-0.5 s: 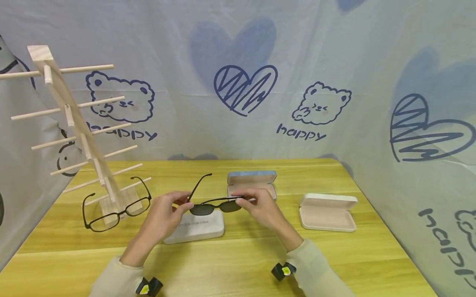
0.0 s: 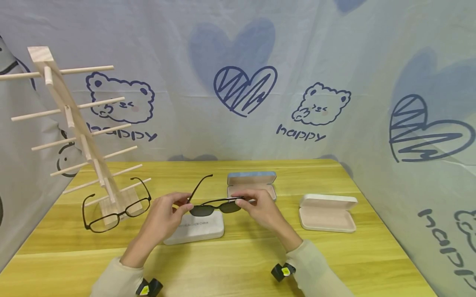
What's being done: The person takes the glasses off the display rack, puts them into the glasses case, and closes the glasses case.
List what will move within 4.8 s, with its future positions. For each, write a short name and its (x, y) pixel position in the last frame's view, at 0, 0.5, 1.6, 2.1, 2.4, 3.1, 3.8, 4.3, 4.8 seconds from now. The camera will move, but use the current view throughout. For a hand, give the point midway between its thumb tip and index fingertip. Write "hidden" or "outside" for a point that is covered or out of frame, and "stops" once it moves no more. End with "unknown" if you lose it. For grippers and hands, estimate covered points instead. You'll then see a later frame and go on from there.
black sunglasses: (216, 207) (216, 208) (221, 207) (229, 202) (237, 197) (251, 191) stops
left hand: (193, 197) (196, 200) (202, 199) (210, 193) (216, 189) (230, 184) stops
right hand: (233, 195) (232, 195) (239, 195) (247, 190) (255, 186) (267, 181) stops

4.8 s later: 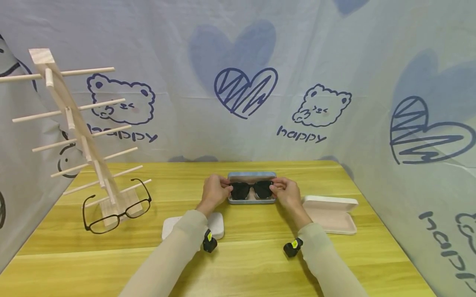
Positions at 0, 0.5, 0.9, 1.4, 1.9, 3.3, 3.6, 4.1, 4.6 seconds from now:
left hand: (230, 184) (230, 185) (230, 185) (228, 185) (227, 170) (229, 178) (229, 182) (229, 189) (226, 186)
right hand: (268, 182) (268, 184) (267, 187) (269, 187) (274, 173) (266, 178) (266, 181) (264, 191) (262, 186)

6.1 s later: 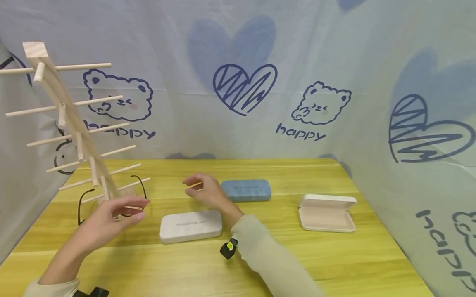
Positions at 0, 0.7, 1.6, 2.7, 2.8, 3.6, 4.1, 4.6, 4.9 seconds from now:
black-framed clear eyeglasses: (115, 214) (115, 214) (119, 213) (129, 210) (132, 211) (163, 214) (189, 208) (204, 205) (207, 204)
left hand: (151, 204) (94, 207) (94, 212) (99, 216) (102, 216) (134, 216) (164, 206) (179, 201) (183, 198)
right hand: (186, 185) (158, 191) (149, 197) (158, 186) (161, 187) (189, 190) (212, 188) (225, 188) (228, 189)

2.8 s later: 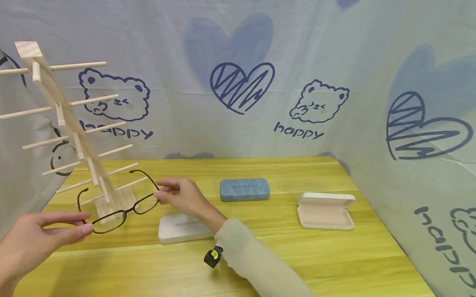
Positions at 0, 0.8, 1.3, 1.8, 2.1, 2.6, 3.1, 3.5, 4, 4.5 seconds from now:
black-framed clear eyeglasses: (129, 212) (161, 215) (187, 208) (202, 205) (205, 204) (208, 203) (213, 204) (216, 205) (222, 204) (243, 203)
left hand: (99, 217) (132, 217) (162, 206) (178, 201) (181, 198) (184, 197) (186, 194) (193, 198) (202, 199) (221, 197)
right hand: (158, 187) (187, 190) (210, 187) (223, 187) (226, 189) (227, 191) (230, 191) (234, 191) (241, 191) (260, 190)

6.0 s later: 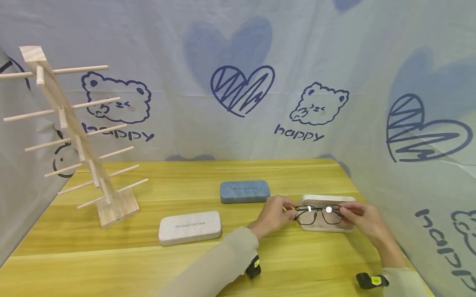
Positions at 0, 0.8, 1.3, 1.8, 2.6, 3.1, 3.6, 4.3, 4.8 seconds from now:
black-framed clear eyeglasses: (319, 214) (329, 214) (326, 218) (324, 219) (324, 219) (324, 219) (324, 219) hidden hidden
left hand: (293, 206) (301, 207) (299, 208) (296, 199) (300, 195) (301, 202) (301, 206) (300, 213) (298, 214)
right hand: (333, 205) (341, 207) (338, 211) (347, 208) (342, 199) (340, 205) (338, 209) (339, 213) (339, 214)

